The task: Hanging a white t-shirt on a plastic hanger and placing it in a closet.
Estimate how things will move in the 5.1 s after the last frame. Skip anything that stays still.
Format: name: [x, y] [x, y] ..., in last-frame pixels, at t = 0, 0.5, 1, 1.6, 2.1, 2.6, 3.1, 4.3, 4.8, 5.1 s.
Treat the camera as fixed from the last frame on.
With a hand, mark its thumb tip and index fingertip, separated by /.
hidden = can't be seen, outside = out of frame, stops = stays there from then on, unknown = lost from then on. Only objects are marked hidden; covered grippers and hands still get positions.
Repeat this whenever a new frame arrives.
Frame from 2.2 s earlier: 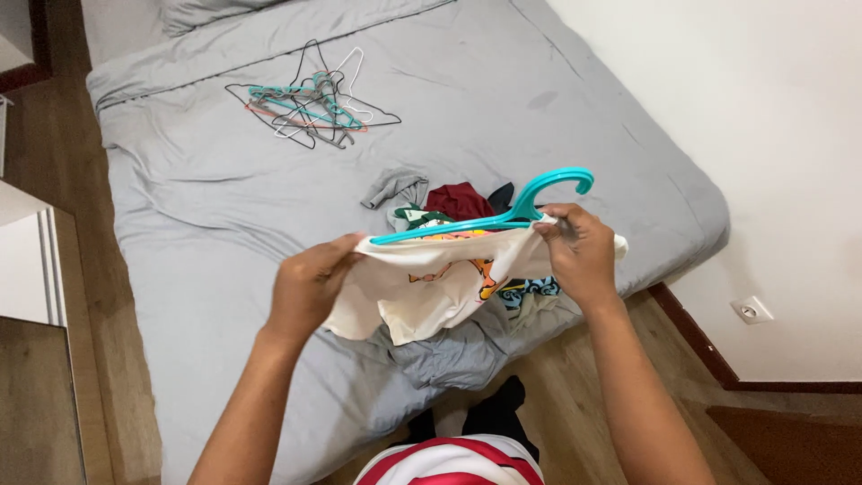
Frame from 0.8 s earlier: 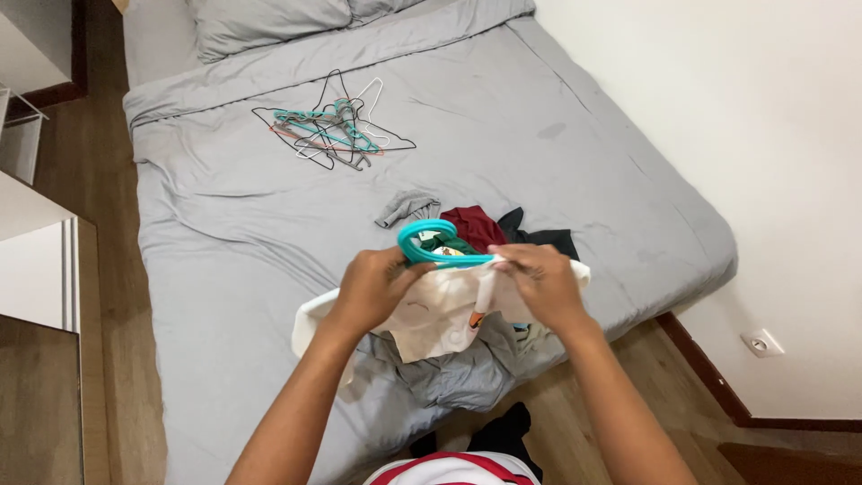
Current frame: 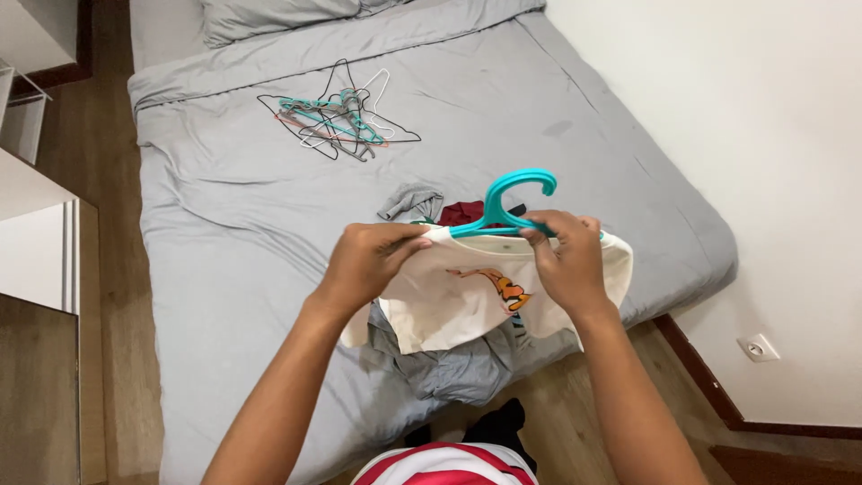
white Naruto t-shirt: [469, 287] [457, 287] [446, 307] [432, 297] [437, 311] [452, 325] [459, 405] outside outside outside
teal plastic hanger: [496, 218] [481, 212] [448, 258] [437, 306] [438, 343] [440, 368] [408, 474] outside outside outside
left hand: [428, 245]/[426, 225] [379, 244]/[379, 231] [410, 282]/[405, 267] [412, 313]/[406, 287] [418, 347]/[411, 321] [467, 393]/[446, 371] [428, 461]/[410, 449] outside outside outside
right hand: [526, 228]/[526, 223] [512, 225]/[512, 216] [480, 267]/[481, 256] [455, 324]/[462, 313] [454, 356]/[460, 348] [473, 384]/[464, 362] outside/[447, 457] [535, 469]/[517, 451] [613, 412]/[601, 401] [629, 434]/[613, 422]

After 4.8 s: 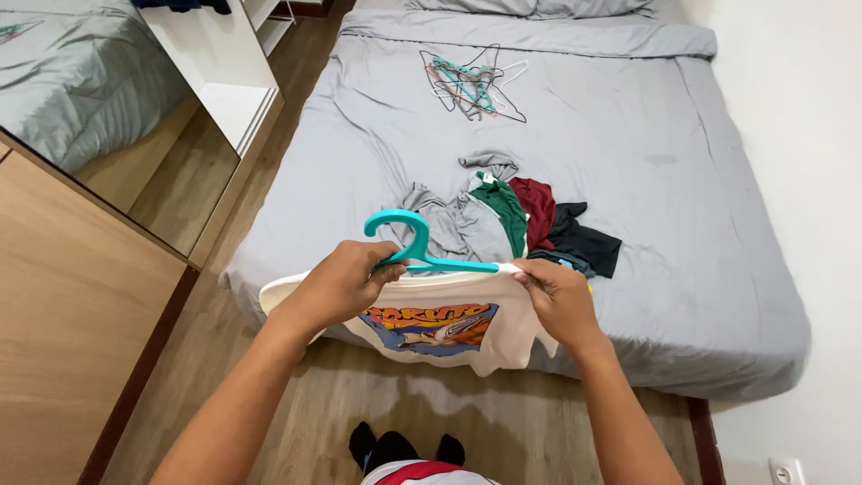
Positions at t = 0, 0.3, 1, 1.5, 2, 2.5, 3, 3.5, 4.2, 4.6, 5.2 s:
white Naruto t-shirt: [428, 321] [413, 323] [448, 303] [418, 301] [413, 315] [435, 308] [433, 298] [443, 296] [479, 320] [501, 325] [485, 328]
teal plastic hanger: [418, 256] [423, 254] [462, 203] [431, 213] [412, 232] [430, 237] [410, 220] [411, 213] [526, 257] [539, 267] [536, 268]
left hand: [402, 270]/[400, 266] [407, 267]/[403, 262] [366, 238]/[365, 215] [375, 240]/[372, 219] [399, 238]/[393, 230] [419, 242]/[412, 238] [399, 223]/[395, 221] [400, 219]/[395, 211] [452, 274]/[454, 248] [417, 297]/[413, 287] [382, 302]/[382, 291]
right hand: [518, 275]/[514, 264] [514, 274]/[508, 264] [467, 214]/[468, 208] [438, 225]/[444, 219] [489, 254]/[491, 236] [534, 266]/[531, 258] [556, 287]/[559, 276] [599, 275]/[598, 269] [513, 270]/[517, 262] [537, 274]/[538, 268] [528, 277]/[530, 269]

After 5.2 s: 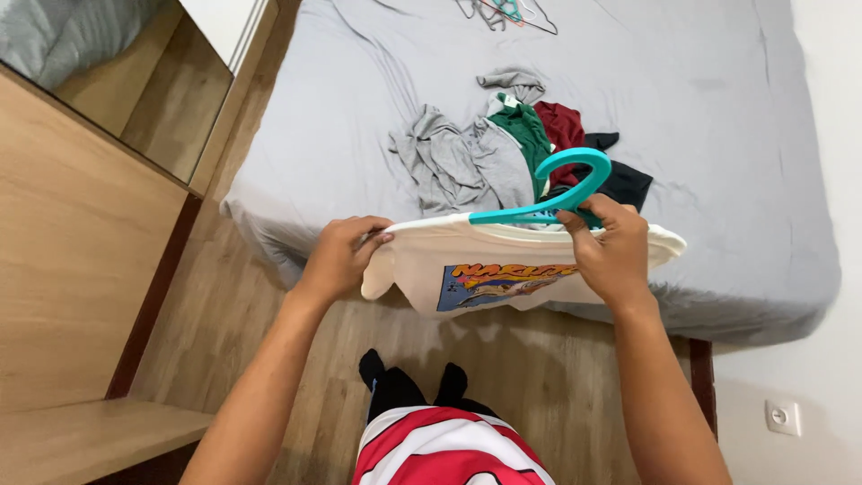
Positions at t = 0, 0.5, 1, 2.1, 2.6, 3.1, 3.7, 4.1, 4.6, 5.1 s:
white Naruto t-shirt: [505, 269] [491, 264] [467, 268] [445, 264] [452, 264] [473, 259] [453, 252] [428, 241] [426, 237] [455, 269]
teal plastic hanger: [568, 205] [562, 189] [518, 202] [451, 195] [482, 195] [522, 181] [451, 167] [411, 134] [379, 128] [475, 182]
left hand: [391, 237]/[391, 225] [357, 245]/[361, 228] [393, 244]/[389, 211] [417, 207]/[416, 197] [425, 218]/[422, 203] [408, 197]/[401, 186] [425, 178]/[431, 161] [397, 145]/[400, 128] [367, 141]/[370, 122] [457, 191]/[460, 174]
right hand: [558, 215]/[562, 206] [552, 199]/[557, 194] [516, 211]/[520, 205] [544, 219]/[542, 214] [492, 214]/[496, 204] [529, 200]/[535, 187] [540, 221]/[545, 194] [561, 232]/[563, 212] [612, 189]/[613, 190] [485, 214]/[491, 193]

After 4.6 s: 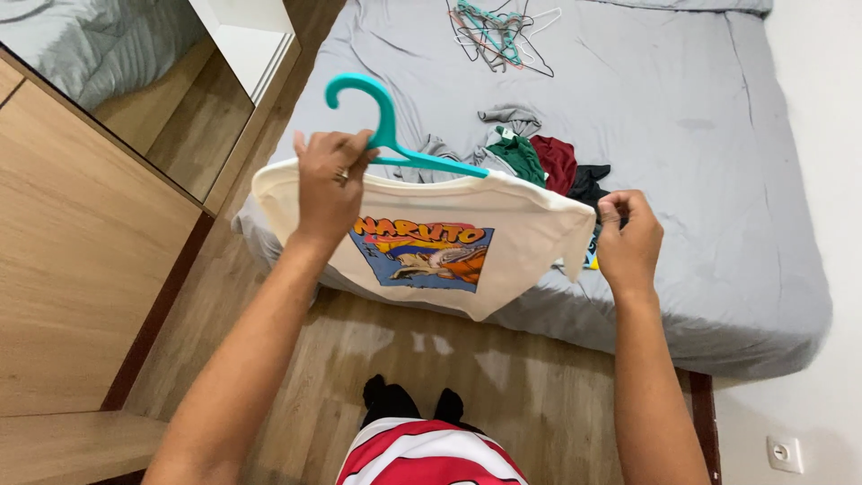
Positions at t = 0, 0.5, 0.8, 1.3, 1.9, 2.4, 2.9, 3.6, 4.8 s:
white Naruto t-shirt: [424, 242] [449, 271] [473, 270] [481, 272] [499, 271] [488, 273] [478, 283] [487, 270] [488, 272]
teal plastic hanger: [385, 141] [469, 192] [511, 187] [525, 194] [539, 192] [536, 198] [503, 219] [518, 180] [511, 194]
left hand: [375, 153]/[378, 136] [453, 199]/[456, 183] [433, 201]/[433, 179] [433, 205]/[432, 194] [444, 206]/[440, 199] [472, 216]/[464, 201] [484, 228]/[491, 210] [497, 190]/[501, 168] [494, 203]/[495, 186]
right hand: [597, 205]/[598, 206] [478, 221]/[484, 203] [512, 205]/[518, 193] [529, 209]/[534, 202] [544, 209]/[550, 203] [537, 214]/[543, 208] [514, 234]/[523, 234] [558, 210]/[565, 199] [570, 220]/[570, 214]

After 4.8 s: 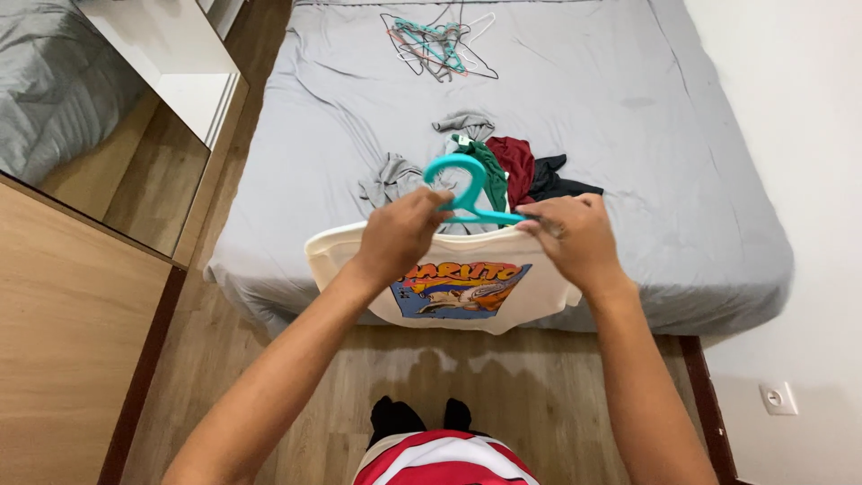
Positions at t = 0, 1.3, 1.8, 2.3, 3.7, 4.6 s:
white Naruto t-shirt: [458, 283] [478, 266] [479, 260] [445, 274] [476, 294] [588, 348]
teal plastic hanger: [466, 203] [531, 184] [550, 180] [471, 198] [495, 271] [602, 353]
left hand: [451, 215]/[448, 199] [373, 241]/[370, 225] [341, 237]/[339, 230] [404, 241]/[396, 208] [469, 274]/[470, 266] [552, 324]/[580, 310]
right hand: [526, 219]/[525, 213] [524, 187]/[524, 183] [546, 175]/[548, 179] [468, 202]/[467, 195] [504, 287]/[507, 280] [605, 374]/[612, 375]

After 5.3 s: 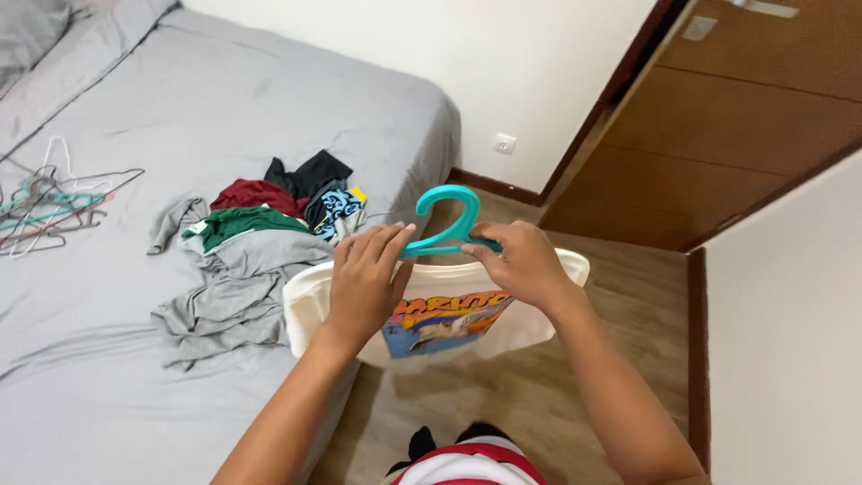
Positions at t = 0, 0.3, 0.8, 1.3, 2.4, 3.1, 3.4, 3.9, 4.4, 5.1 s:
white Naruto t-shirt: [442, 315] [454, 378] outside outside outside outside outside outside outside outside
teal plastic hanger: [455, 237] [515, 273] [557, 444] outside outside outside outside outside outside outside
left hand: [408, 262]/[410, 226] [463, 285]/[477, 252] [488, 446]/[520, 428] outside outside outside outside outside outside outside
right hand: [465, 251]/[470, 241] [516, 300]/[526, 292] outside outside outside outside outside outside outside outside

